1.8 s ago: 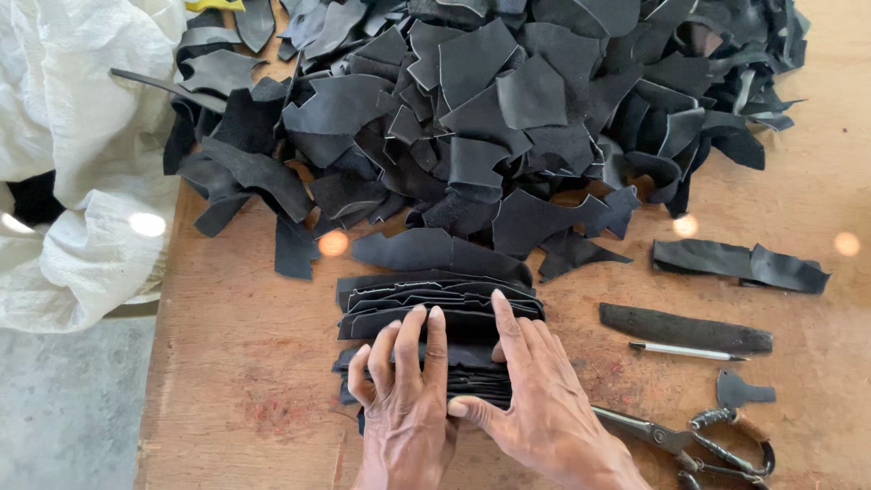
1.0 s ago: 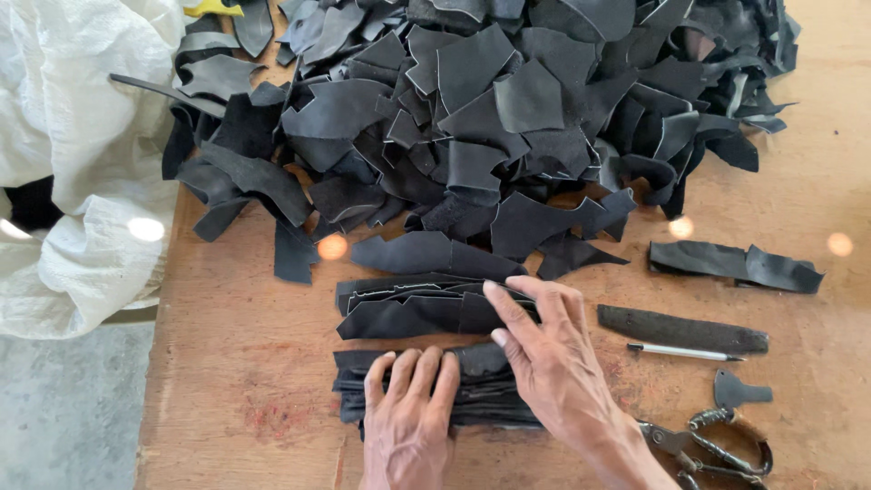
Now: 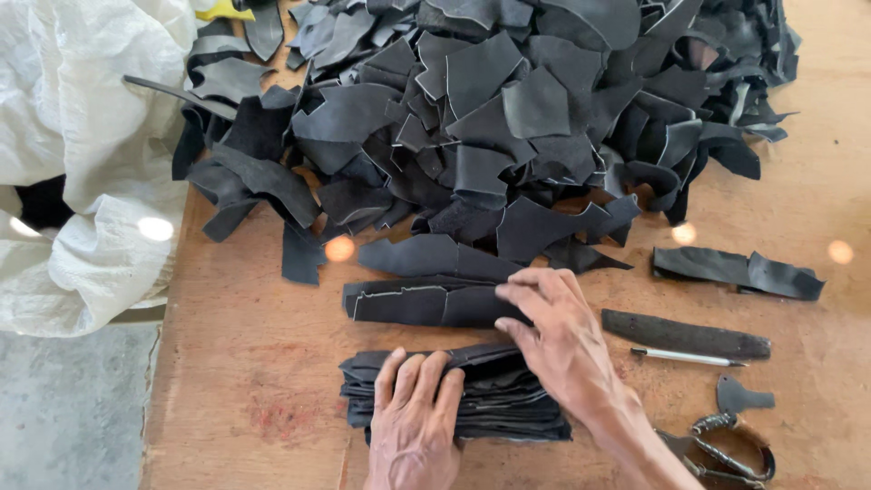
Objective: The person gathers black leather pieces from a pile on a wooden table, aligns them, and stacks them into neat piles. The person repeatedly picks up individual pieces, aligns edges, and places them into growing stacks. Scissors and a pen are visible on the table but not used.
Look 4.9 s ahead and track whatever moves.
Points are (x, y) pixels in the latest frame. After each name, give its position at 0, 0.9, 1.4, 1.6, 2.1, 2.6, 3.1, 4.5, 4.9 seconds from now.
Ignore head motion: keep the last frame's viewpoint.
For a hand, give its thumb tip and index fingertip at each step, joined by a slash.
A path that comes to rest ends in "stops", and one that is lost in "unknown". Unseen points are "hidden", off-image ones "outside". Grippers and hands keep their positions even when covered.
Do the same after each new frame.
stack of black leather strips: (455, 395) (453, 388) (453, 386) (453, 381) (446, 365) (440, 365) (421, 368) (436, 364) (441, 368)
wide black leather strip: (438, 257) (438, 257) (433, 327) hidden hidden hidden hidden hidden hidden
left hand: (447, 414)/(456, 367) (444, 412)/(451, 343) (426, 411)/(451, 354) (432, 395)/(453, 346) (465, 431)/(458, 292) (439, 448)/(458, 300) (451, 431)/(458, 310) (425, 418)/(411, 350) (446, 408)/(410, 336)
right hand: (503, 326)/(503, 292) (501, 354)/(487, 322) (493, 337)/(474, 319) (492, 382)/(487, 328) (463, 436)/(474, 300) (522, 448)/(528, 367) (755, 395)/(774, 359) (508, 410)/(513, 349) (488, 405)/(504, 332)

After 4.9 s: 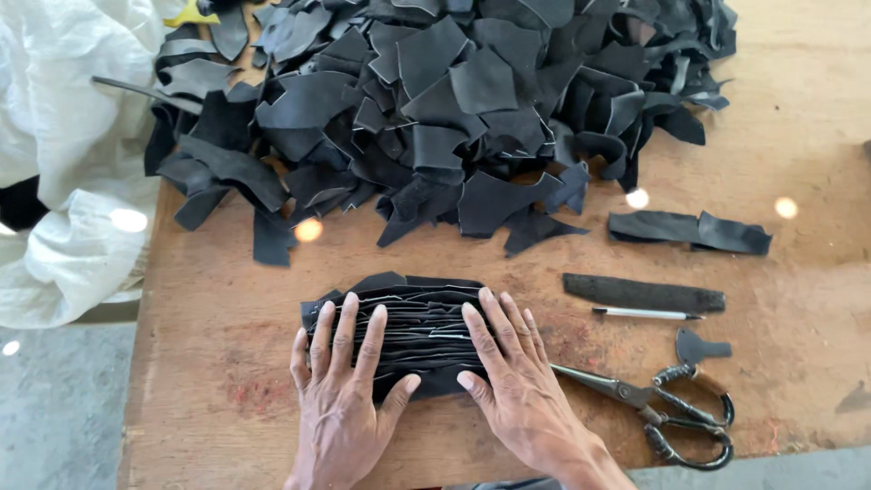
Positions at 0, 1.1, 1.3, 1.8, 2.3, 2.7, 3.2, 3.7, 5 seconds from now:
stack of black leather strips: (411, 338) (418, 319) (421, 317) (423, 315) (421, 314) (420, 319) (418, 317) (417, 318) (414, 305)
left hand: (417, 375)/(377, 307) (462, 362)/(442, 304) (468, 373)/(445, 291) (412, 369)/(396, 321) (413, 387)/(410, 365) (404, 409)/(401, 374) (413, 416)/(403, 394) (403, 419)/(394, 375) (386, 420)/(371, 399)
right hand: (459, 371)/(469, 300) (610, 387)/(611, 367) (609, 387)/(612, 366) (517, 387)/(523, 352) (510, 376)/(514, 359) (509, 384)/(509, 361) (501, 396)/(503, 379) (504, 403)/(507, 392) (496, 399)/(496, 355)

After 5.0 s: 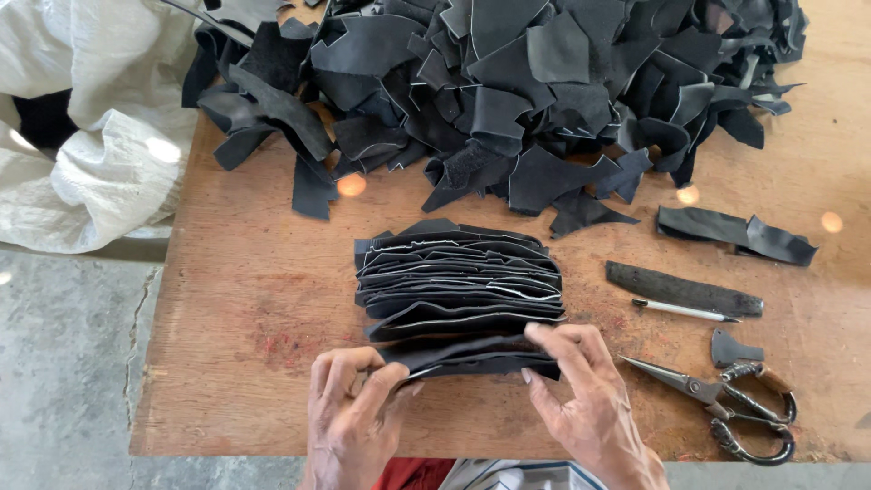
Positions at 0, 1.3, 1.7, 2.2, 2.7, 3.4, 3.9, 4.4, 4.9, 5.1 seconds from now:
stack of black leather strips: (460, 283) (460, 283) (460, 283) (460, 283) (460, 283) (451, 272) (452, 271) (451, 267) (476, 269) (471, 267)
smaller stack of black leather strips: (463, 358) (468, 365) (470, 364) (467, 359) (471, 354) (470, 356) (240, 272) (239, 290) stops
left hand: (414, 388)/(404, 365) (430, 398)/(410, 323) (424, 400)/(426, 365) (417, 392)/(422, 358) (427, 383)/(437, 330) (494, 382)/(469, 351) (283, 276)/(227, 247) (448, 320)/(399, 253) (463, 296)/(446, 236) (462, 294)/(441, 238)
right hand: (524, 379)/(530, 335) (526, 353)/(518, 321) (534, 344)/(522, 323) (536, 358)/(530, 350) (536, 349)/(531, 334) (563, 312)/(542, 283) (507, 303)/(516, 244) (481, 312)/(457, 217) (522, 300)/(523, 259) (533, 266)/(529, 247)

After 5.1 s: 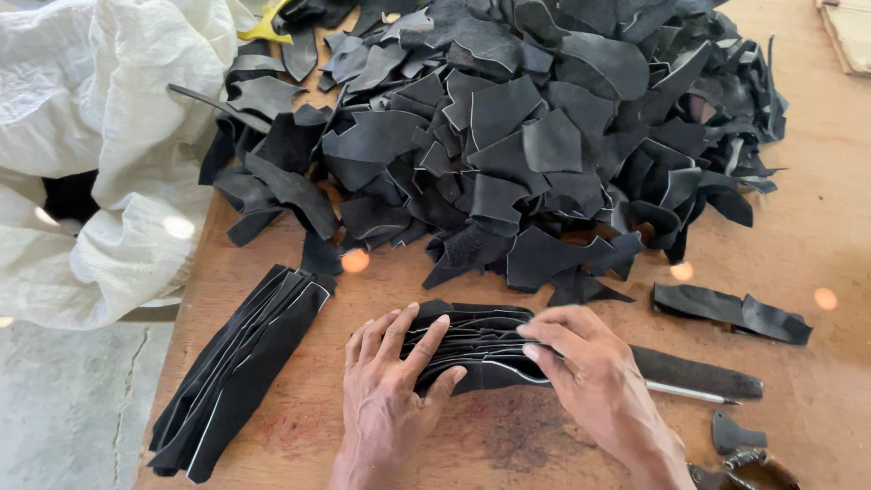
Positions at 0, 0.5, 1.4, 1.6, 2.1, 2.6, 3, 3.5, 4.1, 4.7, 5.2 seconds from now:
stack of black leather strips: (470, 346) (454, 347) (471, 348) (472, 349) (474, 350) (459, 349) (459, 322) stops
pointed black leather scrap: (580, 289) (580, 289) (580, 289) (580, 289) (577, 293) (620, 297) (565, 400) (561, 386) (548, 451) outside (554, 467)
black leather strip: hidden hidden hidden hidden hidden hidden hidden (490, 375) (467, 443) (469, 453) (487, 450)
left hand: (461, 372)/(441, 316) (459, 371)/(438, 321) (457, 370)/(435, 320) (456, 370)/(435, 320) (450, 373)/(436, 331) (442, 407)/(438, 374) (438, 356)/(439, 329) (450, 388)/(455, 370) (506, 475)/(505, 462) outside outside/(468, 454)
right hand: (530, 347)/(526, 327) (466, 311)/(460, 296) (531, 275)/(532, 256) (623, 279)/(627, 263) (563, 306)/(592, 283) (609, 317)/(609, 293) (559, 400)/(560, 387) (547, 371)/(547, 358) (558, 443)/(554, 416) outside/(555, 453) (521, 470)/(528, 456)

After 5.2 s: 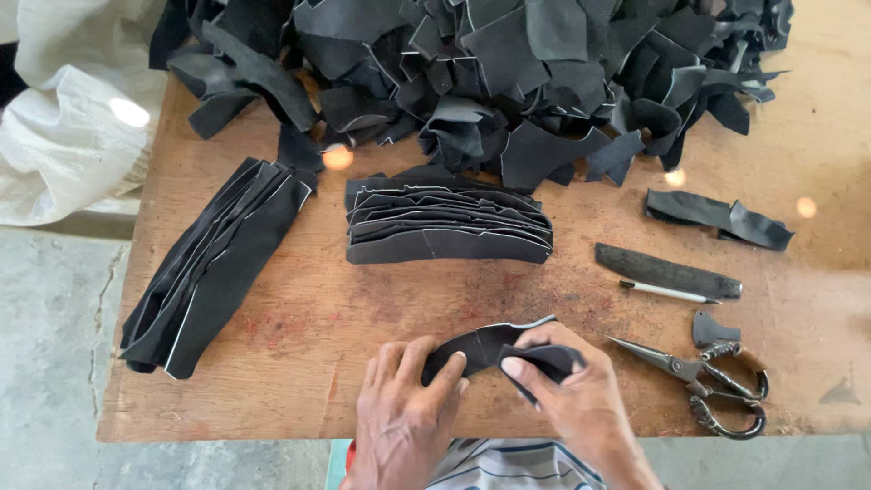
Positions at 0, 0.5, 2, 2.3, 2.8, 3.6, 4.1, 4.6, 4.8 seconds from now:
pointed black leather scrap: (543, 363) (513, 361) (504, 324) (532, 301) (516, 250) (594, 300) (509, 353) (510, 359) (487, 339)
black leather strip: (479, 346) (473, 346) (461, 355) (477, 350) (398, 312) (349, 314) stops
black leather strip: hidden hidden hidden hidden hidden (497, 286) (481, 341) stops
left hand: (463, 389)/(459, 354) (456, 394)/(468, 353) (458, 392)/(461, 363) (440, 365)/(434, 326) (378, 352)/(372, 303) (458, 307)/(450, 299) (461, 364)/(451, 334) (459, 373)/(440, 336) (457, 371)/(438, 333)
right hand: (510, 370)/(516, 358) (487, 345)/(502, 340) (484, 325)/(498, 314) (501, 299)/(517, 293) (484, 254)/(498, 244) (555, 303)/(566, 289) (484, 351)/(499, 342) (473, 345)/(486, 336) (472, 340)/(483, 331)

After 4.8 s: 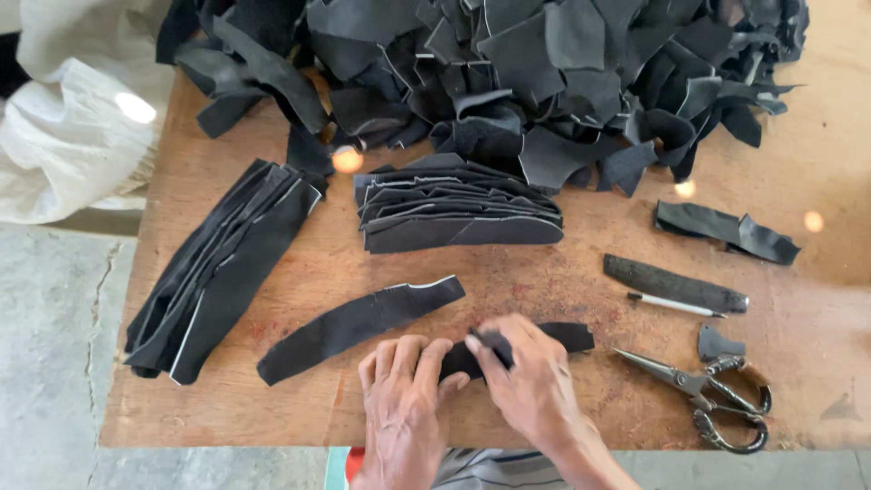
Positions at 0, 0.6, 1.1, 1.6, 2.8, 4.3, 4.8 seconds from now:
pointed black leather scrap: (493, 347) (511, 375) (521, 390) (543, 380) (577, 411) (534, 341) (537, 354)
black leather strip: (483, 348) (493, 347) (490, 351) (385, 324) (374, 333) stops
black leather strip: hidden hidden hidden hidden (526, 343) (527, 320) (528, 325)
left hand: (462, 379)/(444, 340) (465, 375)/(453, 340) (461, 377)/(455, 345) (337, 336)/(329, 305) (496, 381)/(487, 342) (508, 411)/(491, 357) (508, 411)/(492, 360)
right hand: (478, 348)/(489, 339) (489, 372)/(501, 360) (495, 388)/(507, 375) (511, 376)/(524, 371) (548, 404)/(566, 397) (516, 347)/(533, 345) (512, 345)/(527, 340)

